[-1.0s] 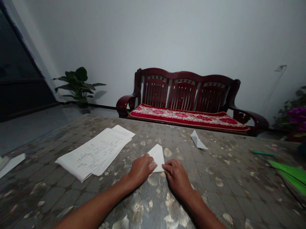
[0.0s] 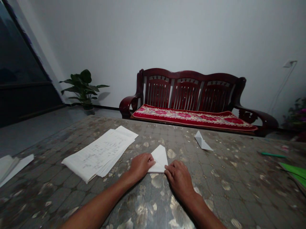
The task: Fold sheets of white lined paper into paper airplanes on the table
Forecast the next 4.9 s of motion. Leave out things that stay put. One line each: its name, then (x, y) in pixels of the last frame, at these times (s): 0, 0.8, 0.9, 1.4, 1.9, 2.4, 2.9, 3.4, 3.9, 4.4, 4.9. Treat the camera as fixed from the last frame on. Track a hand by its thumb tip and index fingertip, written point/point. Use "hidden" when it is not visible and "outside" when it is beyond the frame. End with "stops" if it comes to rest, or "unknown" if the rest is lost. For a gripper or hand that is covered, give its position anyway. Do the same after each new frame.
left hand: (152, 162)/(151, 164) (151, 159)/(151, 161) (151, 159)/(151, 161) (151, 158)/(151, 160) (152, 158)/(151, 159) (152, 161)/(152, 159) (152, 158)/(152, 159) (151, 158)/(152, 158) (161, 164)/(162, 156) (150, 165)/(153, 153) (169, 165)/(171, 156)
right hand: (166, 170)/(165, 171) (167, 170)/(165, 170) (167, 170)/(166, 171) (167, 170)/(166, 172) (167, 171)/(166, 173) (166, 175)/(164, 172) (165, 175)/(162, 171) (164, 174)/(161, 170) (159, 181)/(159, 167) (160, 181)/(160, 166) (160, 184)/(159, 170)

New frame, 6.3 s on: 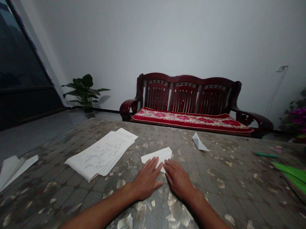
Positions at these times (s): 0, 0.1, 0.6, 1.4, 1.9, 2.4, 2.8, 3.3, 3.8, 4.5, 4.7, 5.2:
folded white paper sheet: (158, 158) (158, 157) (158, 158) (163, 165) stops
left hand: (161, 182)/(162, 163) (162, 185)/(163, 164) (162, 191)/(167, 171) (162, 181)/(165, 184) (162, 176)/(165, 174) (162, 176)/(166, 173) (163, 176)/(166, 173) (162, 174)/(166, 171) (161, 171)/(163, 170) (157, 160)/(159, 158) (156, 160)/(156, 162) (155, 161)/(154, 164)
right hand: (167, 173)/(162, 165) (167, 174)/(163, 163) (169, 165)/(166, 154) (177, 164)/(177, 163) (178, 165)/(175, 159) (178, 163)/(175, 159) (177, 161)/(173, 158) (176, 164)/(174, 166) (178, 166)/(172, 164) (176, 166)/(173, 166) (175, 167)/(170, 163) (173, 168)/(171, 167)

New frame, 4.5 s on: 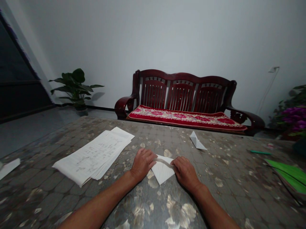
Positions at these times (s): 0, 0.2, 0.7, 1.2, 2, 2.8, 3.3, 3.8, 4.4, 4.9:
folded white paper sheet: (162, 167) (162, 168) (162, 167) (162, 167) (163, 166) (165, 163) (165, 164) (166, 164) (164, 172) (170, 153)
left hand: (155, 160)/(157, 158) (154, 160)/(154, 162) (153, 162)/(152, 165) (150, 166)/(151, 167) (161, 181)/(164, 164) (163, 177)/(165, 161) (153, 169)/(153, 157) (158, 164)/(159, 152) (160, 174)/(160, 169) (161, 155)/(159, 157)
right hand: (175, 166)/(172, 166) (174, 167)/(169, 163) (172, 168)/(169, 167) (172, 170)/(169, 168) (183, 165)/(177, 167) (164, 176)/(166, 160) (174, 169)/(176, 158) (175, 164)/(175, 158) (177, 164)/(177, 152) (181, 160)/(190, 145)

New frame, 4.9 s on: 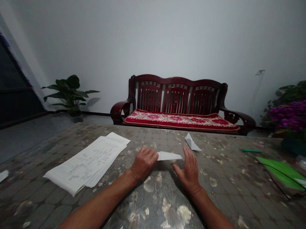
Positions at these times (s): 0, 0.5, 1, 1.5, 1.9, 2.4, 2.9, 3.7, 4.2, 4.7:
folded white paper sheet: (165, 156) (161, 163) stops
left hand: (156, 158)/(154, 161) (156, 169)/(155, 170) (152, 166)/(151, 169) (149, 164)/(146, 166) (148, 164)/(146, 166) (147, 163)/(145, 165) (146, 163)/(141, 166) (145, 163)/(142, 166) (143, 162)/(145, 154) (152, 170)/(158, 167)
right hand: (176, 162)/(184, 147) (167, 168)/(163, 165) (171, 168)/(169, 169) (176, 168)/(175, 169) (177, 168)/(178, 170) (174, 165)/(175, 169) (174, 166)/(177, 169) (174, 166)/(177, 169) (175, 167)/(178, 169) (176, 167)/(178, 163)

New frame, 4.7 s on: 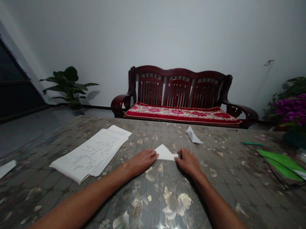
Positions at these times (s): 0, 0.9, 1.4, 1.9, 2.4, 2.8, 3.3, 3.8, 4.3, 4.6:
folded white paper sheet: (162, 154) (160, 153) (162, 153) (161, 153) (162, 151) (165, 149) (167, 150) (166, 150) (164, 151) (161, 153)
left hand: (154, 160)/(159, 158) (163, 173)/(164, 158) (160, 173)/(161, 158) (154, 173)/(154, 158) (143, 171)/(145, 157) (151, 151)/(152, 142) (162, 155)/(161, 142) unknown
right hand: (177, 158)/(179, 154) (167, 162)/(164, 149) (159, 173)/(161, 157) (166, 171)/(167, 156) (171, 166)/(173, 154) (177, 158)/(179, 147) (178, 159)/(180, 145) (178, 154)/(184, 142) (177, 158)/(178, 144) (179, 161)/(173, 149)

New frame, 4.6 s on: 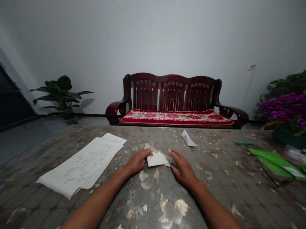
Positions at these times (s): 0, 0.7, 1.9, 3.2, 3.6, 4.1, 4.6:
left hand: (146, 158)/(152, 157) (156, 169)/(162, 164) (157, 167)/(164, 165) (163, 162)/(162, 164) (162, 161)/(162, 163) (162, 161)/(162, 161) (161, 167)/(166, 167)
right hand: (175, 166)/(168, 154) (176, 164)/(169, 159) (168, 164)/(166, 167) (172, 164)/(169, 162) (170, 162)/(168, 158) (171, 161)/(170, 151) (171, 160)/(169, 152)

